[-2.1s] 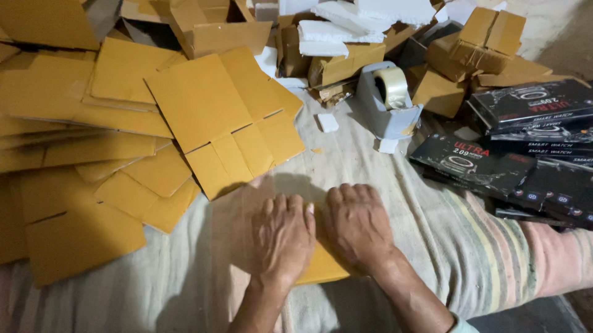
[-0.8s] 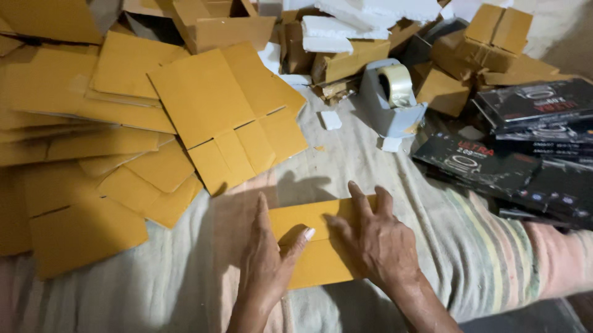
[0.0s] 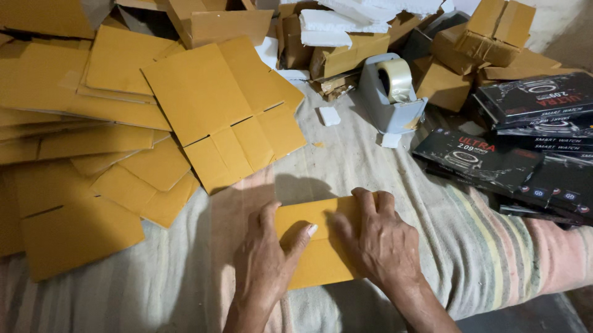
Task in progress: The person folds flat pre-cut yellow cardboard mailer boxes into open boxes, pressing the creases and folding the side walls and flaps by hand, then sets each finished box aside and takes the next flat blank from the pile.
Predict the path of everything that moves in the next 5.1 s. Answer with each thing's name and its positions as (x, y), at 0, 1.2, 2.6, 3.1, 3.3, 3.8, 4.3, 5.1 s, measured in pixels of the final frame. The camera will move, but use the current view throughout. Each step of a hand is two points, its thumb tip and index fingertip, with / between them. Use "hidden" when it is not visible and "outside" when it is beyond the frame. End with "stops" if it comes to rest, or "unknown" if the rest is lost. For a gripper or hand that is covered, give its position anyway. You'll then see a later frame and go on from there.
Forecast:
left hand: (308, 224)/(275, 200) (282, 214)/(274, 208) (315, 253)/(277, 209) (316, 256)/(280, 221) (293, 248)/(280, 216) (313, 230)/(284, 199) (307, 220)/(290, 196) (309, 219)/(290, 199)
right hand: (337, 217)/(360, 192) (351, 207)/(361, 196) (336, 241)/(360, 195) (333, 249)/(363, 201) (353, 241)/(363, 200) (362, 232)/(365, 198) (328, 217)/(338, 185) (325, 212)/(344, 199)

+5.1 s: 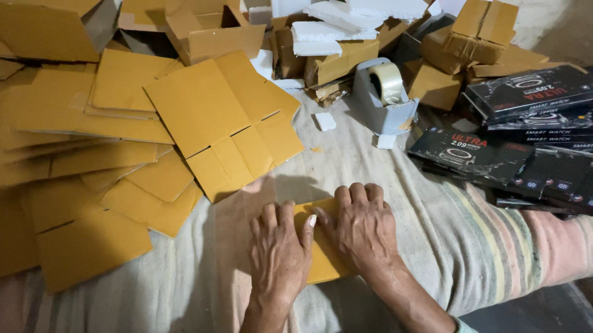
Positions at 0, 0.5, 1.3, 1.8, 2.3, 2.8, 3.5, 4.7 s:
small yellow cardboard box: (321, 240) (320, 241) (320, 243) (319, 240) (320, 239) (322, 235) (319, 235) (321, 253)
left hand: (311, 222)/(291, 204) (302, 213)/(295, 211) (304, 229)/(272, 199) (287, 230)/(269, 197) (306, 251)/(291, 218) (307, 283)/(293, 219) (298, 276)/(271, 220) (282, 249)/(281, 240)
right hand: (326, 215)/(344, 201) (327, 202)/(334, 202) (324, 215)/(342, 179) (339, 217)/(347, 181) (341, 246)/(347, 200) (351, 265)/(341, 209) (357, 261)/(360, 203) (357, 226)/(375, 209)

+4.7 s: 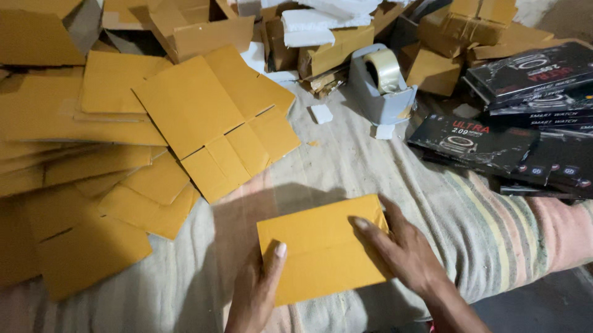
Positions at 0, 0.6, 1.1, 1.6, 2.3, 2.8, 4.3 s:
small yellow cardboard box: (322, 249) (312, 228) (315, 232) (320, 250) (312, 243) (314, 247) (323, 246)
left hand: (282, 246)/(282, 237) (301, 299)/(256, 223) (307, 277)/(253, 237) (260, 293)/(262, 271) (335, 266)/(314, 209) (298, 271)/(270, 245) (303, 288)/(267, 242)
right hand: (357, 220)/(375, 201) (363, 256)/(373, 195) (360, 256)/(373, 205) (364, 277)/(380, 237) (349, 284)/(354, 230) (343, 285)/(342, 208) (283, 266)/(276, 222)

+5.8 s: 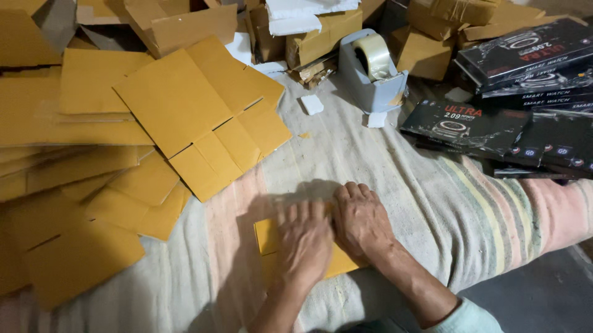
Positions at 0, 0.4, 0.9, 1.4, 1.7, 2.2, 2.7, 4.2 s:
left hand: (328, 217)/(318, 204) (289, 213)/(282, 214) (331, 207)/(323, 209) (294, 220)/(285, 220) (326, 213)/(319, 211) (318, 214)/(306, 211) (286, 222)/(277, 219) (272, 224)/(272, 220)
right hand: (335, 206)/(341, 196) (340, 199)/(342, 195) (338, 206)/(342, 198) (341, 197)/(343, 192) (342, 200)/(344, 194) (343, 200)/(345, 193) (344, 199)/(345, 195) (299, 222)/(305, 210)

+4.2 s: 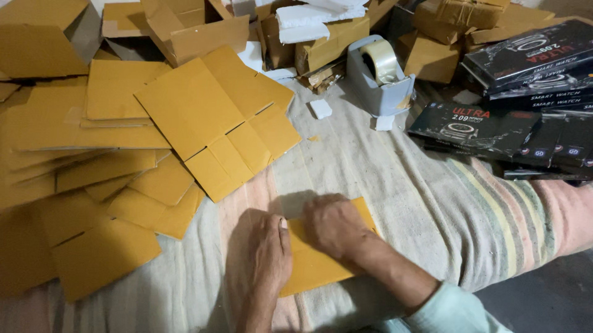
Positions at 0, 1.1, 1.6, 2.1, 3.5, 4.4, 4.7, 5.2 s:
left hand: (282, 225)/(282, 222) (328, 263)/(298, 216) (317, 294)/(290, 245) (321, 297)/(300, 236) (319, 284)/(288, 235) (299, 216)/(294, 208) (301, 215)/(295, 219) (299, 213)/(292, 217)
right hand: (308, 224)/(314, 212) (307, 296)/(309, 221) (349, 284)/(348, 212) (354, 270)/(335, 224) (343, 280)/(342, 214) (311, 231)/(312, 214) (321, 215)/(330, 202) (323, 208)/(335, 205)

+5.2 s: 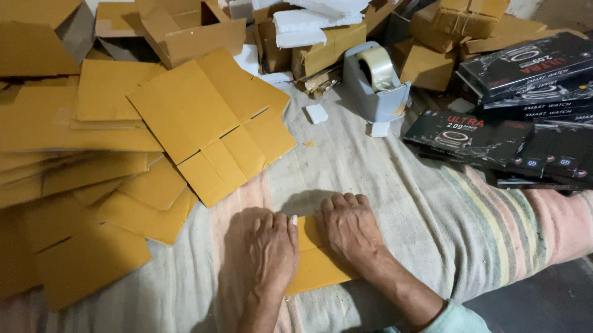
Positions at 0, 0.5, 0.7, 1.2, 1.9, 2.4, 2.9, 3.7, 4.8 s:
small yellow cardboard box: (315, 251) (315, 252) (315, 252) (316, 257) (324, 276) (312, 230) stops
left hand: (293, 219)/(286, 222) (288, 227)/(265, 214) (289, 242)/(248, 220) (298, 264)/(256, 222) (282, 298)/(279, 275) (295, 263)/(276, 220) (272, 260)/(257, 220) (279, 238)/(256, 212) (322, 206)/(309, 189)
right hand: (317, 213)/(329, 211) (326, 215)/(338, 202) (332, 233)/(359, 193) (339, 245)/(359, 204) (357, 289)/(364, 275) (319, 237)/(326, 196) (284, 228)/(288, 196) (286, 218)/(293, 200) (331, 197)/(339, 183)

